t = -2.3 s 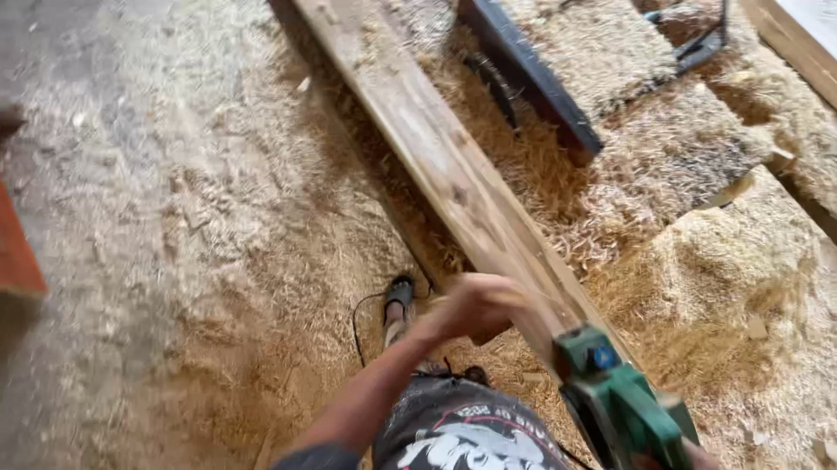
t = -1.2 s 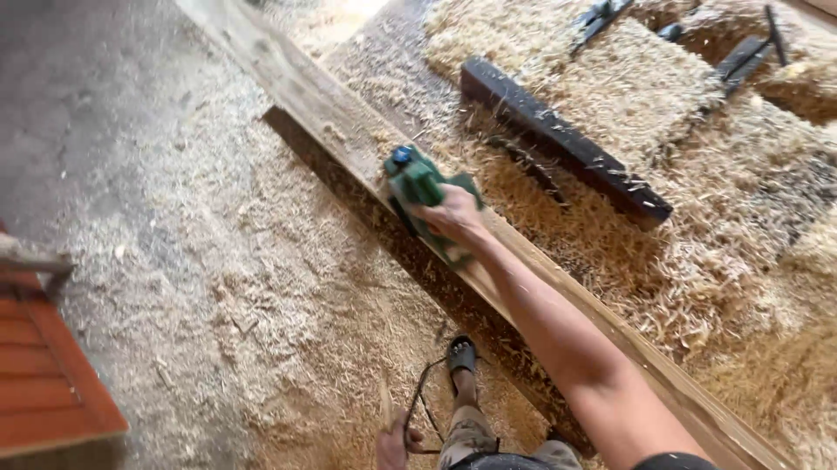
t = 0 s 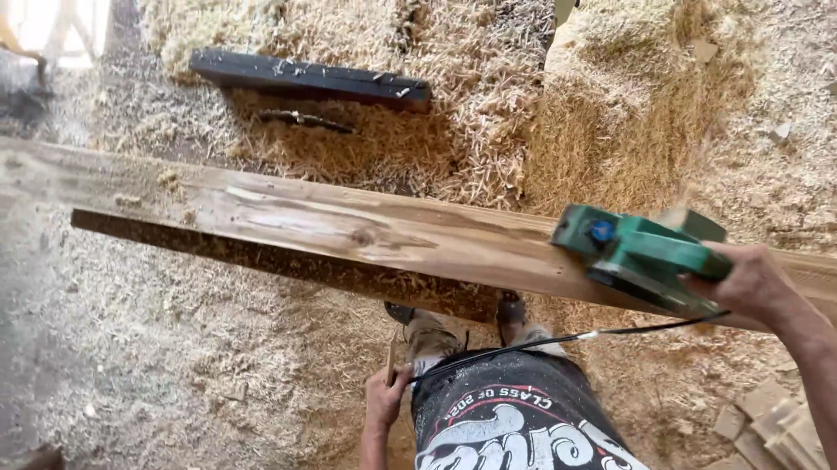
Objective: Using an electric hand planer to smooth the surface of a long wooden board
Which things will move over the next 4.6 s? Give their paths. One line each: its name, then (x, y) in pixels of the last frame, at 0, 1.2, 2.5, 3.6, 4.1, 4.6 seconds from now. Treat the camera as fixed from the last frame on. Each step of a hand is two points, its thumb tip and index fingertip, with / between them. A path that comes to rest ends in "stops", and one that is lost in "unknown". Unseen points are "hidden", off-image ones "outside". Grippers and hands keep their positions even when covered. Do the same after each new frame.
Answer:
green electric hand planer: (641, 255) (270, 183) (305, 200) (124, 174) outside (115, 175)
thin wooden stick: (391, 362) (231, 377) (265, 405) (183, 380) hidden hidden
black power cord: (556, 339) (347, 329) (335, 340) (270, 338) hidden hidden
left hand: (409, 368)/(412, 377) (247, 371)/(261, 383) (276, 395)/(287, 405) (199, 366)/(208, 375) unknown
right hand: (688, 284)/(688, 269) (292, 196)/(299, 186) (314, 182)/(320, 182) (133, 174)/(146, 184) outside (87, 167)/(110, 150)

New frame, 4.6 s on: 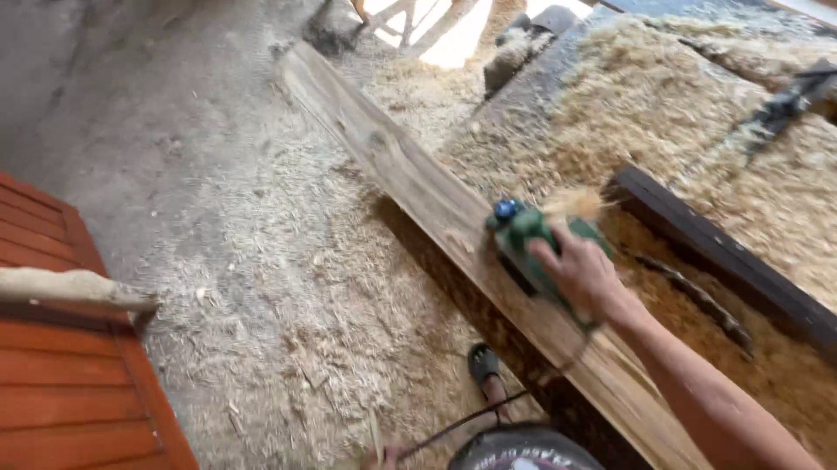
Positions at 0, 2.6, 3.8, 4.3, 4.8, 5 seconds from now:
green electric hand planer: (539, 257) (546, 235) (664, 386) (491, 222) (582, 322) (669, 355)
thin wooden stick: hidden (344, 422) (409, 456) (349, 413) outside (403, 381)
black power cord: hidden (407, 418) outside (445, 409) (515, 437) (558, 455)
right hand: (534, 242)/(542, 226) (501, 274)/(524, 269) (665, 399)/(702, 436) (475, 216)/(494, 244) (575, 376)/(581, 348) (647, 421)/(657, 392)

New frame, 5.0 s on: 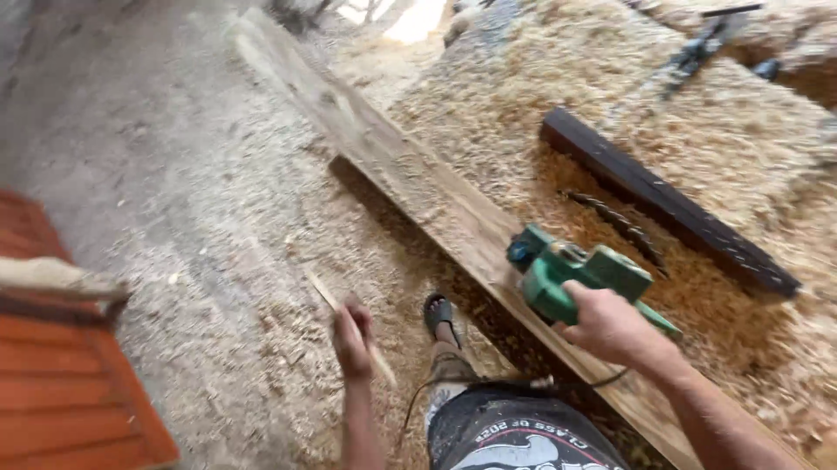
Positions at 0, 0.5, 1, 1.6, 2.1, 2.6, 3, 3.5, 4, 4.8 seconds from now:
green electric hand planer: (575, 278) (586, 300) (575, 309) (577, 312) (553, 319) (620, 350) (500, 271) (345, 150) (559, 318) (317, 139)
thin wooden stick: (348, 326) (500, 172) (539, 173) (505, 197) (505, 209) (441, 348) (416, 402) (397, 367) (377, 328) (340, 348)
black power cord: (490, 381) (503, 376) (499, 375) (501, 383) (488, 378) (459, 362) (478, 374) (412, 325) (444, 353) (356, 307)
left hand: (340, 308)/(363, 312) (510, 177)/(536, 201) (540, 167)/(545, 207) (517, 206)/(525, 217) (502, 161)/(520, 205) (412, 314)/(417, 301) (466, 370)/(458, 347) (412, 375)/(411, 353) (382, 329)/(389, 330) (306, 333)/(326, 345)
right hand: (557, 336)/(567, 312) (546, 352)/(549, 328) (543, 349)/(538, 338) (551, 358)/(543, 345) (535, 363)/(529, 351) (645, 390)/(639, 375) (512, 297)/(522, 294) (345, 134)/(365, 151) (593, 326)/(593, 350) (315, 123)/(334, 139)

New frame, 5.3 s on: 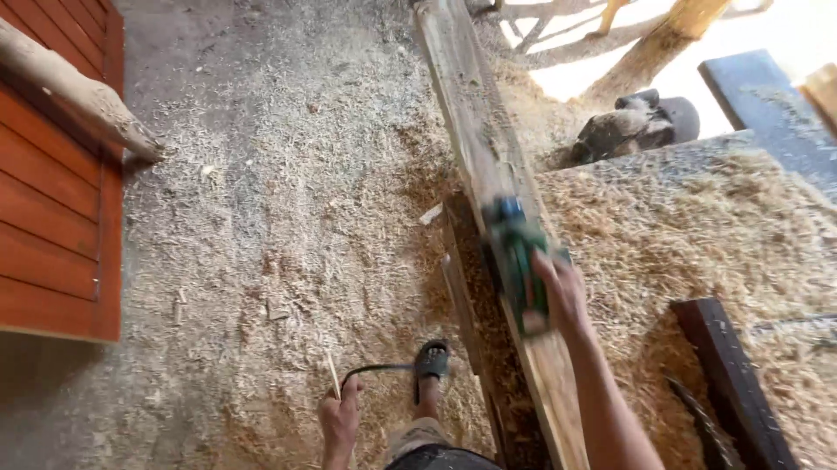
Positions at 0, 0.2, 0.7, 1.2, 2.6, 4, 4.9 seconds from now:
green electric hand planer: (521, 261) (595, 423) (583, 384) (497, 166) (601, 365) outside (598, 331)
thin wooden stick: (335, 379) (383, 369) (399, 356) (337, 326) (402, 343) hidden (342, 317)
black power cord: (395, 367) (441, 408) (450, 412) (405, 311) (459, 397) outside (456, 373)
left hand: (352, 379)/(363, 389) (398, 374)/(392, 403) (414, 360)/(419, 350) (357, 320)/(363, 320) (422, 347)/(423, 337) (488, 463)/(494, 448) (364, 328)/(364, 319)
right hand: (538, 254)/(539, 287) (623, 448)/outside (612, 403)/(602, 427) (505, 146)/(502, 171) (614, 375)/(601, 376) outside (595, 355)/(619, 368)

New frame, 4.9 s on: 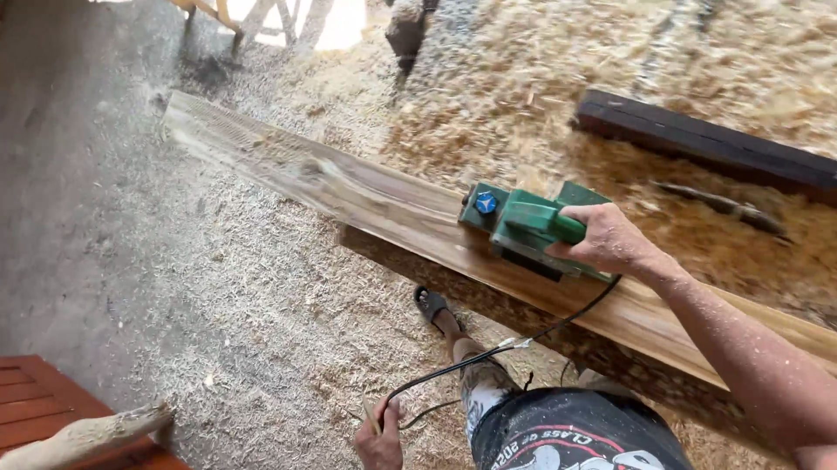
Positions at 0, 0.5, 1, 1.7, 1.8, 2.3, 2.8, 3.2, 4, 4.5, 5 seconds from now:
green electric hand planer: (534, 231) (347, 160) (234, 128) (494, 257) (446, 250) (220, 182) (256, 202) (418, 235) (155, 146) (240, 183) (408, 194)
thin wooden stick: (371, 418) (270, 357) (253, 391) (351, 372) (345, 367) (306, 391) (307, 384) (318, 365) (274, 367) (299, 385) (239, 303)
black power cord: (490, 352) (364, 285) (281, 280) (410, 346) (395, 340) (322, 327) (320, 332) (346, 328) (243, 262) (311, 304) (386, 351)
left hand: (394, 406)/(389, 397) (285, 341)/(293, 339) (268, 373)/(284, 377) (364, 367)/(357, 356) (355, 363)/(351, 353) (308, 381)/(325, 375) (312, 377)/(324, 375) (320, 356)/(322, 352) (274, 356)/(275, 348) (297, 378)/(299, 368) (249, 314)/(285, 306)
right hand: (550, 251)/(575, 242) (363, 171)/(375, 162) (209, 127)/(234, 136) (532, 261)/(536, 272) (476, 247)/(488, 266) (214, 164)/(238, 180) (255, 179)/(283, 188) (441, 225)/(437, 223) (133, 119)/(160, 124) (239, 167)/(261, 171) (430, 250)/(400, 217)

